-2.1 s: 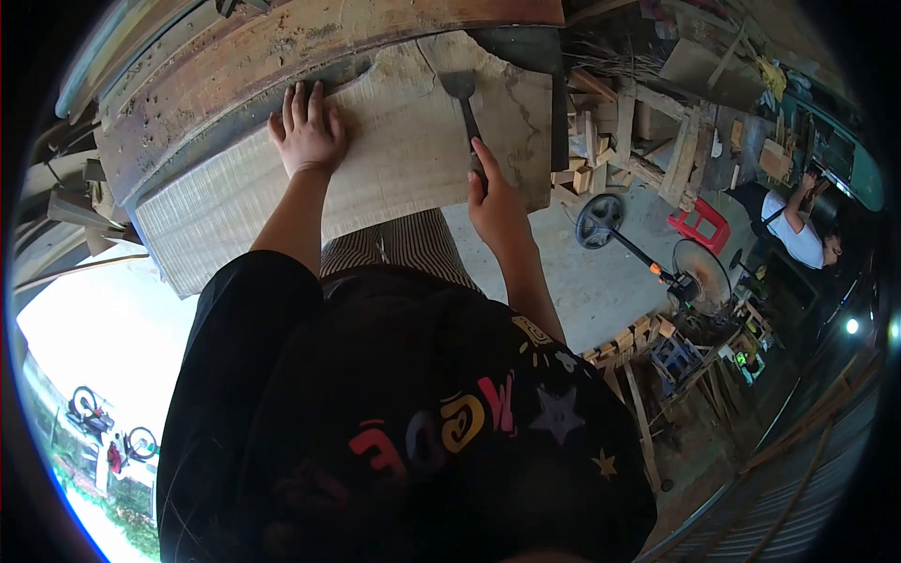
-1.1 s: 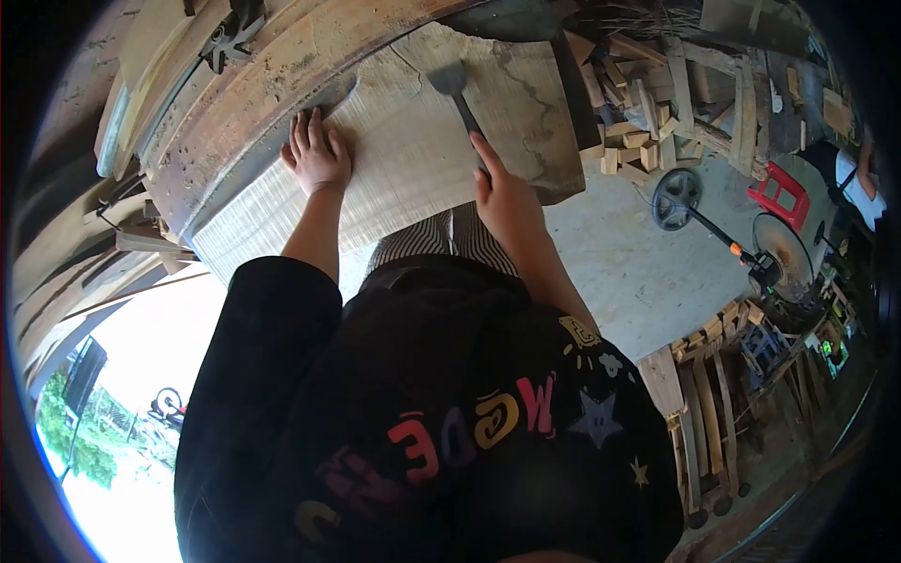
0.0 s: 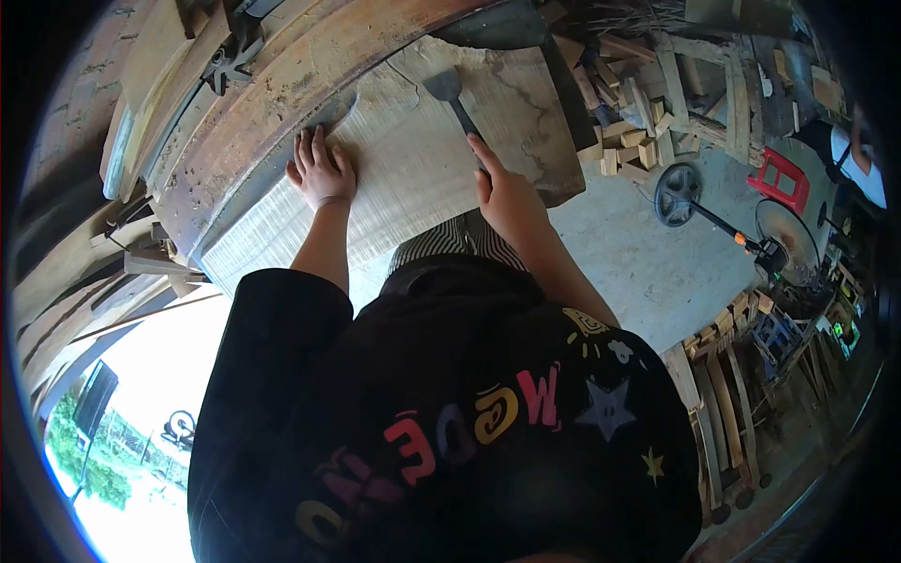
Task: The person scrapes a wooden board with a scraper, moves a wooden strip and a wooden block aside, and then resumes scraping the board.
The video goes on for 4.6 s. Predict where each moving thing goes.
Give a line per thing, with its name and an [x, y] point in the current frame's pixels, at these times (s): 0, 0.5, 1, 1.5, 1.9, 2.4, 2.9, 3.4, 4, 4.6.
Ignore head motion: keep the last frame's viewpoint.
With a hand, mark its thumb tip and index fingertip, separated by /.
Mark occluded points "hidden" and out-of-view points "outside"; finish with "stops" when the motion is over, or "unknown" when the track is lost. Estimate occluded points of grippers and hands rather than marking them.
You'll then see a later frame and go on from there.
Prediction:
metal scraper with long handle: [460, 113] [473, 126] [458, 80] [446, 37] [563, 195] [567, 196] [573, 168] [579, 182] [586, 205] [581, 181]
right hand: [475, 165]/[472, 125] [487, 178]/[485, 141] [477, 140]/[475, 107] [468, 87]/[462, 55] [568, 245]/[573, 214] [576, 243]/[580, 212] [581, 222]/[585, 192] [587, 239]/[589, 210] [588, 251]/[592, 223] [577, 229]/[585, 200]

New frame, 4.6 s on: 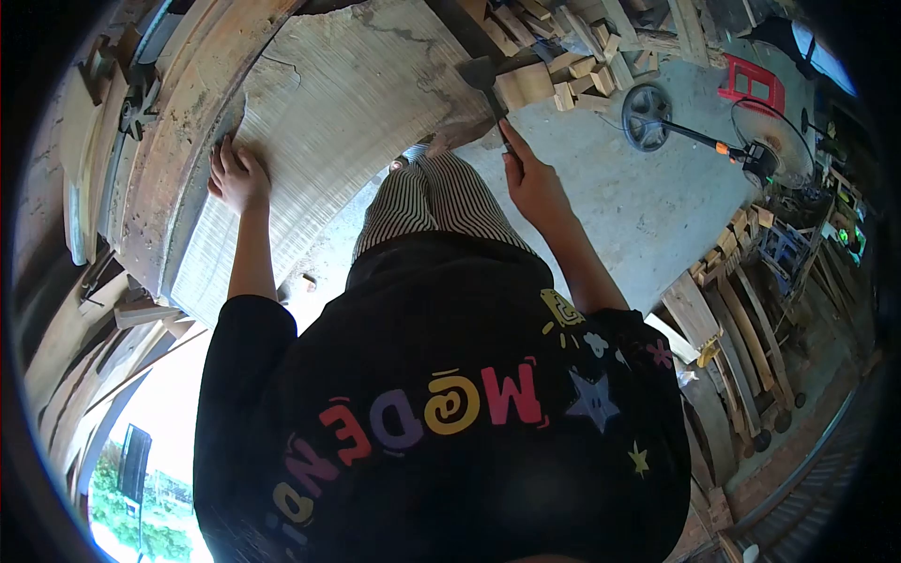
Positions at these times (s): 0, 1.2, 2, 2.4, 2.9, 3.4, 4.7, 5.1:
metal scraper with long handle: [494, 103] [504, 144] [480, 115] [480, 125] [472, 131] [466, 103] [431, 68] [423, 60]
left hand: [241, 147]/[224, 134] [354, 70]/[342, 41] [323, 115]/[304, 86] unknown
right hand: [506, 157]/[505, 122] [517, 196]/[515, 162] [503, 176]/[495, 138] [502, 183]/[495, 148] [491, 183]/[484, 148] [482, 147]/[474, 113] [450, 105]/[437, 73] [446, 100]/[428, 67]

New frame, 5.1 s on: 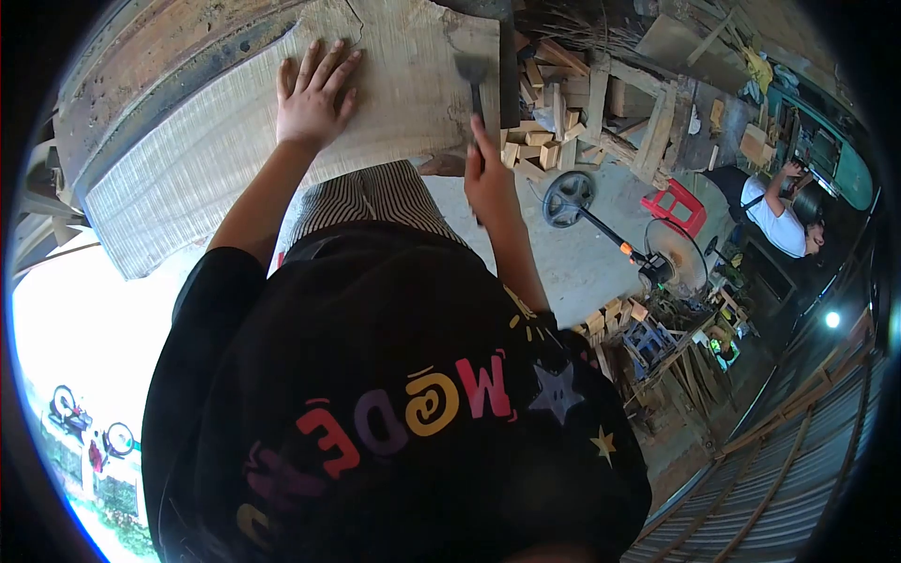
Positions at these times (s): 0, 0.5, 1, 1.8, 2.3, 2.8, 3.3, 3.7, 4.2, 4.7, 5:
metal scraper with long handle: [476, 99] [469, 125] [460, 58] [487, 196] [488, 192] [483, 160] [481, 193] [480, 189] [484, 150] [490, 96] [487, 122]
right hand: [471, 140]/[478, 107] [470, 173]/[474, 139] [456, 115]/[459, 82] [486, 242]/[494, 245] [485, 235]/[497, 241] [477, 208]/[489, 214] [476, 231]/[489, 234] [475, 226]/[486, 230] [474, 192]/[486, 200] [478, 144]/[490, 153] [476, 156]/[488, 166]

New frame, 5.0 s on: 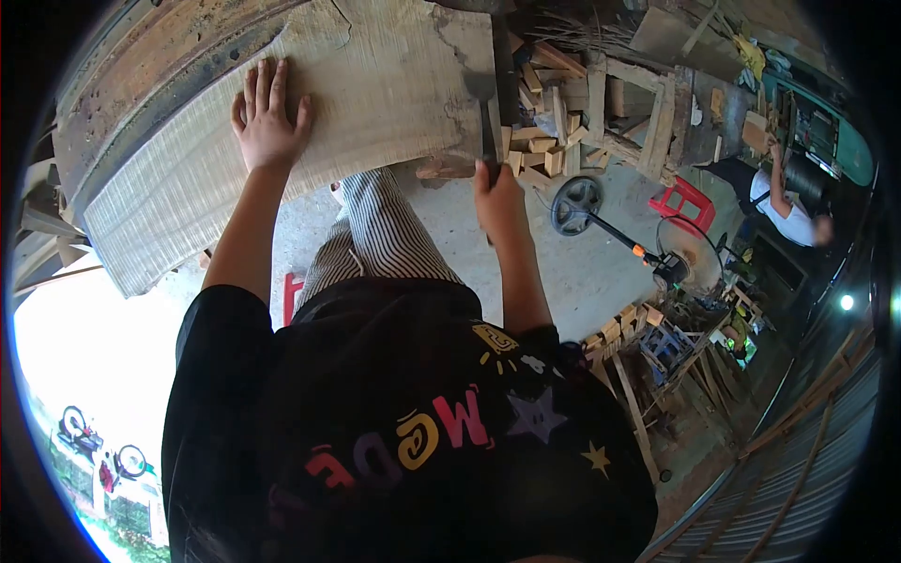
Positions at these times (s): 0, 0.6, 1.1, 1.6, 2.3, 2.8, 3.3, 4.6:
metal scraper with long handle: [486, 118] [455, 37] [440, 62] [437, 89] [423, 65] [407, 62] [397, 32] [368, 17]
right hand: [477, 153]/[491, 165] [451, 88]/[464, 104] [439, 113]/[457, 128] [435, 131]/[454, 144] [421, 110]/[441, 124] [407, 105]/[428, 116] [397, 83]/[421, 94] [376, 68]/[402, 79]

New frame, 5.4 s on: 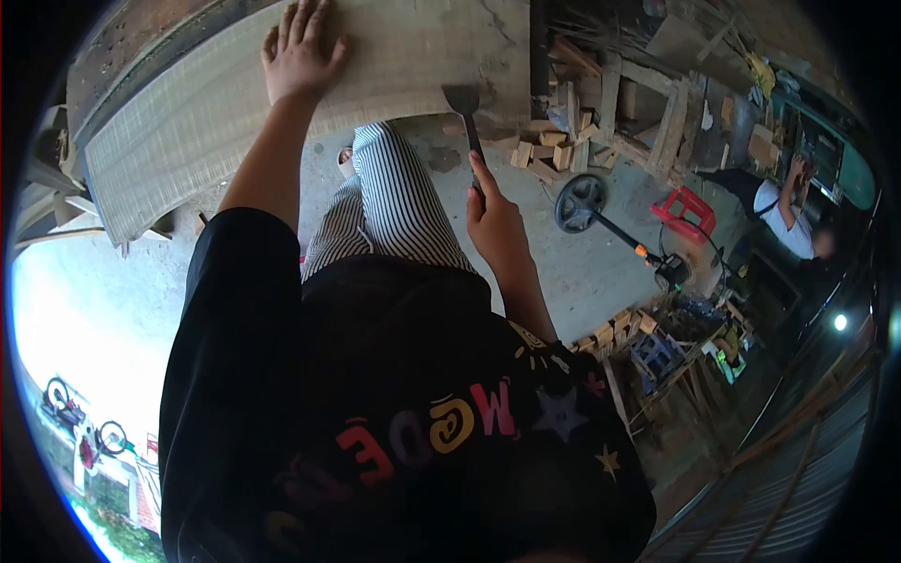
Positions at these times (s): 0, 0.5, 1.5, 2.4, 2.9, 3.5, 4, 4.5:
metal scraper with long handle: [470, 129] [477, 123] [469, 152] [474, 132] [474, 107] [468, 23] [454, 39] [429, 44]
right hand: [471, 198]/[478, 158] [471, 183]/[479, 146] [469, 215]/[477, 176] [472, 180]/[477, 144] [469, 156]/[476, 120] [464, 82]/[471, 48] [461, 101]/[461, 64] [447, 97]/[440, 56]

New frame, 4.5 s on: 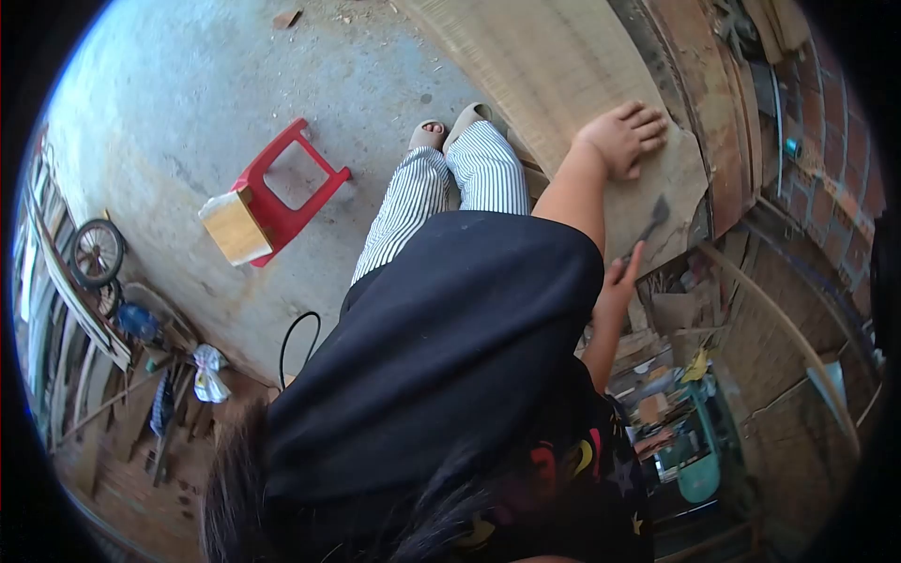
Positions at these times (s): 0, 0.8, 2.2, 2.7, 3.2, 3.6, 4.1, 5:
metal scraper with long handle: [646, 232] [636, 237] [625, 224] [643, 217] [653, 203] stops
left hand: [635, 160]/[660, 132] [636, 165]/[664, 138] [571, 21]/outside unknown
right hand: [614, 261]/[639, 242] [614, 266]/[638, 243] [595, 246]/[625, 229] [617, 237]/[646, 220] [607, 226]/[630, 214] [605, 225]/[628, 214] [616, 222]/[642, 211] [622, 225]/[643, 213]

